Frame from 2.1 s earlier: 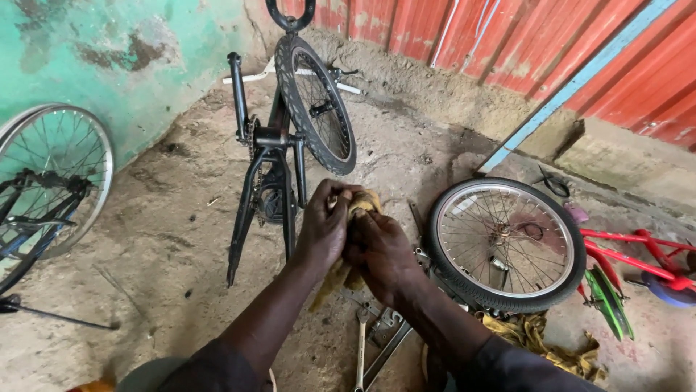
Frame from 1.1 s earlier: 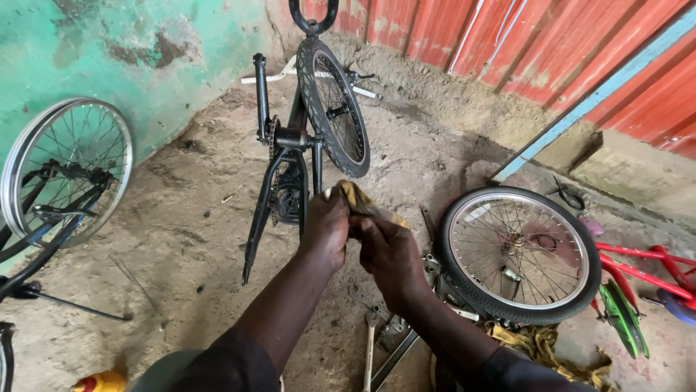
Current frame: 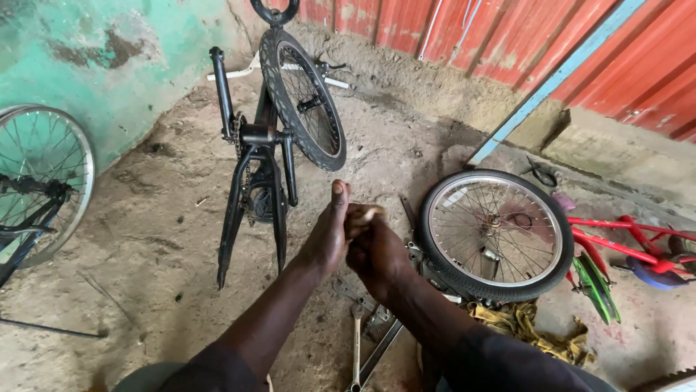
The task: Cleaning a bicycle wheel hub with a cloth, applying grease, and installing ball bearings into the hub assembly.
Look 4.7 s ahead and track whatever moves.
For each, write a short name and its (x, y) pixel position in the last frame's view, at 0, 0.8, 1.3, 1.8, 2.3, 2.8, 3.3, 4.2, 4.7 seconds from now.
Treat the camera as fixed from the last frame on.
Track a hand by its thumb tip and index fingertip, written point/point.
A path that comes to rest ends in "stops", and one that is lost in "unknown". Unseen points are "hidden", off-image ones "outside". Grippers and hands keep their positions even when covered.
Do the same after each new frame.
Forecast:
small stained yellow cloth: (364, 216) (510, 260) (448, 324) stops
small steel ball bearings: hidden hidden hidden hidden (349, 242) (345, 237) (344, 232) (334, 222) (330, 218)
left hand: (338, 179)/(353, 183) (363, 203)/(372, 217) (335, 207)/(383, 217) (323, 206)/(355, 180) (329, 205)/(362, 181) (325, 201)/(360, 174) (324, 194)/(362, 169) (305, 185)/(346, 153) (299, 181)/(338, 147)
right hand: (375, 207)/(361, 225) (604, 217)/(595, 210) (433, 229)/(423, 226) (351, 235)/(338, 235) (354, 228)/(337, 229) (349, 217)/(334, 227) (339, 211)/(329, 225) (349, 225)/(355, 225) (381, 206)/(377, 219)

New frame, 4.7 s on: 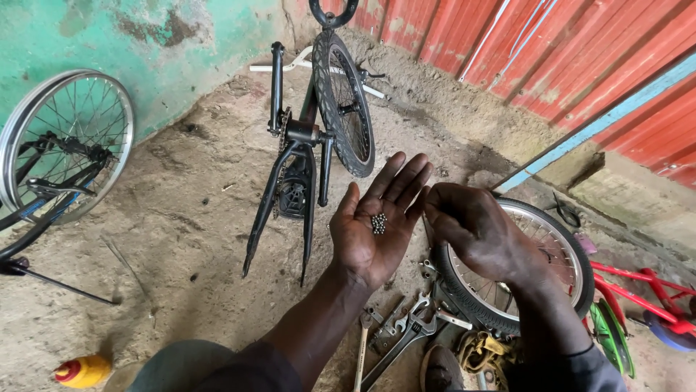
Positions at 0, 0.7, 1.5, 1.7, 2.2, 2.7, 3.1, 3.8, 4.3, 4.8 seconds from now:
small steel ball bearings: (378, 223) (400, 242) hidden hidden hidden hidden (391, 257) hidden hidden hidden
left hand: (353, 182)/(399, 154) (379, 199)/(414, 182) (403, 217)/(424, 199) (369, 206)/(418, 206) (381, 215)/(428, 217) (403, 208)/(442, 211) (379, 201)/(430, 189) (365, 196)/(351, 212) (360, 234)/(353, 257) (315, 162)/(310, 186)
right hand: (435, 220)/(427, 232) (443, 190)/(385, 177) (411, 199)/(413, 149) (399, 200)/(415, 156) (389, 200)/(409, 158) (442, 215)/(421, 141) (605, 155)/(488, 123) (472, 198)/(481, 201) (465, 219)/(465, 215) (454, 220)/(458, 218)

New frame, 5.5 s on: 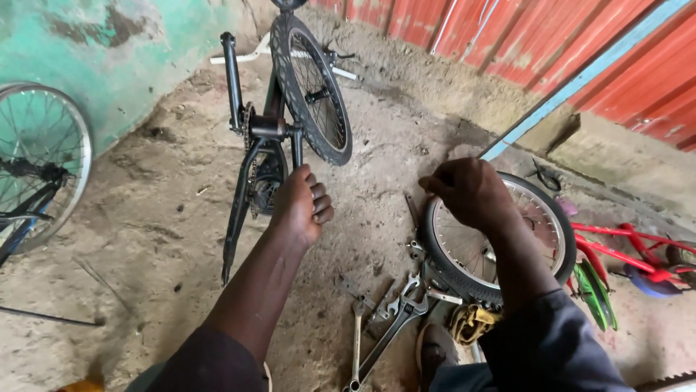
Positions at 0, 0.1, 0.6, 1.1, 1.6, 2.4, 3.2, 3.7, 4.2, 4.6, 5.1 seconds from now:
bicycle wheel with wide black tyre and black hub: (313, 93) (313, 93) (313, 93) (313, 82) (320, 94) (388, 216) (408, 209) (356, 198) (346, 198) (359, 198) (365, 202)
open jar of red grease: hidden hidden hidden hidden hidden hidden (572, 380) (456, 293) (387, 241) (394, 249) (394, 249)
large crumpled yellow rag: (554, 334) (554, 334) (554, 334) (554, 334) (554, 334) (554, 334) (554, 334) (554, 334) (554, 334) (554, 334) (582, 326)
left hand: (306, 163)/(301, 186) (314, 160)/(309, 185) (276, 138)/(276, 167) (277, 133)/(285, 153) (272, 155)/(280, 175) (340, 190)/(312, 225) (369, 209)/(356, 208) (333, 185)/(314, 194) (327, 182)/(304, 186) (319, 179)/(303, 191) (327, 182)/(312, 187)
right hand: (428, 183)/(430, 188) (424, 191)/(424, 183) (424, 174)/(436, 173) (324, 140)/(334, 120) (340, 136)/(352, 129) (365, 333)/(377, 289) (403, 303)/(393, 289) unknown

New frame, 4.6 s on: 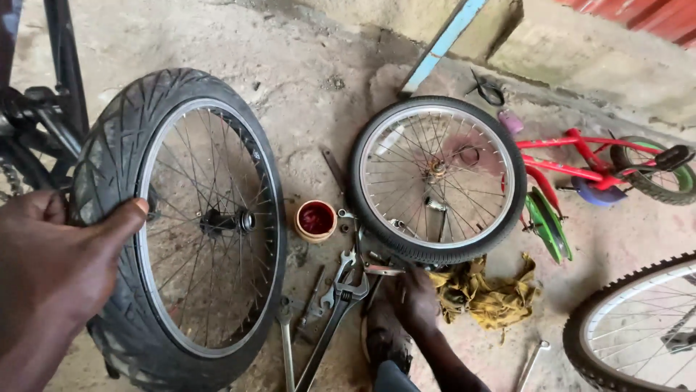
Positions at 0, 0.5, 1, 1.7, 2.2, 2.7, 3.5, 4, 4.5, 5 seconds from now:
bicycle wheel with wide black tyre and black hub: (209, 222) (220, 225) (200, 231) (159, 247) (152, 243) (163, 245) (159, 245) (147, 247) stops
open jar of red grease: (315, 221) (315, 221) (315, 221) (315, 221) (315, 221) (315, 221) (297, 247) (287, 231) (312, 233) (311, 231)
large crumpled yellow rag: (500, 295) (511, 303) (468, 289) stops
left hand: (126, 209)/(89, 244) (144, 211)/(114, 227) (138, 210)/(97, 241) (116, 212)/(88, 241) (108, 215)/(74, 244) (109, 203)/(70, 243) (115, 201)/(84, 229) (125, 212)/(89, 227) (128, 212)/(80, 248) (95, 212)/(43, 248)
right hand: (385, 283)/(388, 277) (472, 288)/(480, 282) (327, 310)/(323, 294) (297, 251)/(298, 221) (325, 263)/(319, 239) (316, 277)/(302, 243) (310, 271)/(301, 240) (301, 242)/(298, 235) (300, 255)/(321, 224) (310, 256)/(322, 228)

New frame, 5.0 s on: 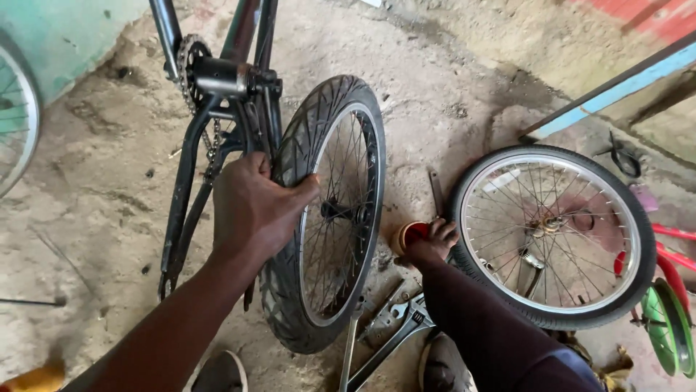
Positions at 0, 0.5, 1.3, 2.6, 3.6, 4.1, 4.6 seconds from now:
bicycle wheel with wide black tyre and black hub: (329, 211) (328, 216) (338, 210) (360, 211) (363, 213) (359, 210) (355, 209)
open jar of red grease: (411, 238) (412, 239) (426, 206) stops
left hand: (306, 169)/(272, 186) (304, 175)/(272, 194) (298, 170)/(266, 190) (313, 168)/(284, 180) (328, 176)/(292, 196) (319, 174)/(279, 195) (318, 167)/(277, 192)
right hand: (406, 262)/(424, 240) (395, 255)/(435, 229) (419, 216)/(428, 204) (379, 238)/(375, 221) (417, 222)/(430, 211) (399, 226)/(420, 205) (398, 232)/(407, 221)

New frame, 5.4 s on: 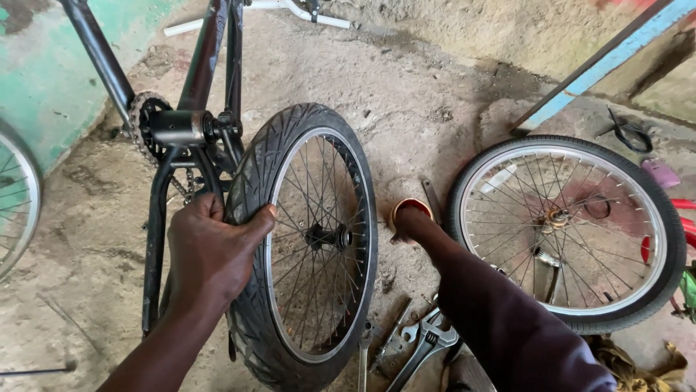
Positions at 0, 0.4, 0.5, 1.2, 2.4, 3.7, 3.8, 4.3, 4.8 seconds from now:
bicycle wheel with wide black tyre and black hub: (314, 237) (306, 240) (307, 241) (308, 238) (266, 357) outside outside (224, 381) (232, 277)
left hand: (268, 201)/(232, 229) (262, 200)/(226, 227) (261, 199)/(225, 228) (278, 217)/(259, 219) outside outside outside outside (262, 355)/(242, 344)
right hand: (389, 247)/(402, 227) (396, 240)/(405, 228) (396, 241)/(403, 226) (404, 215)/(398, 210) outside outside outside outside outside

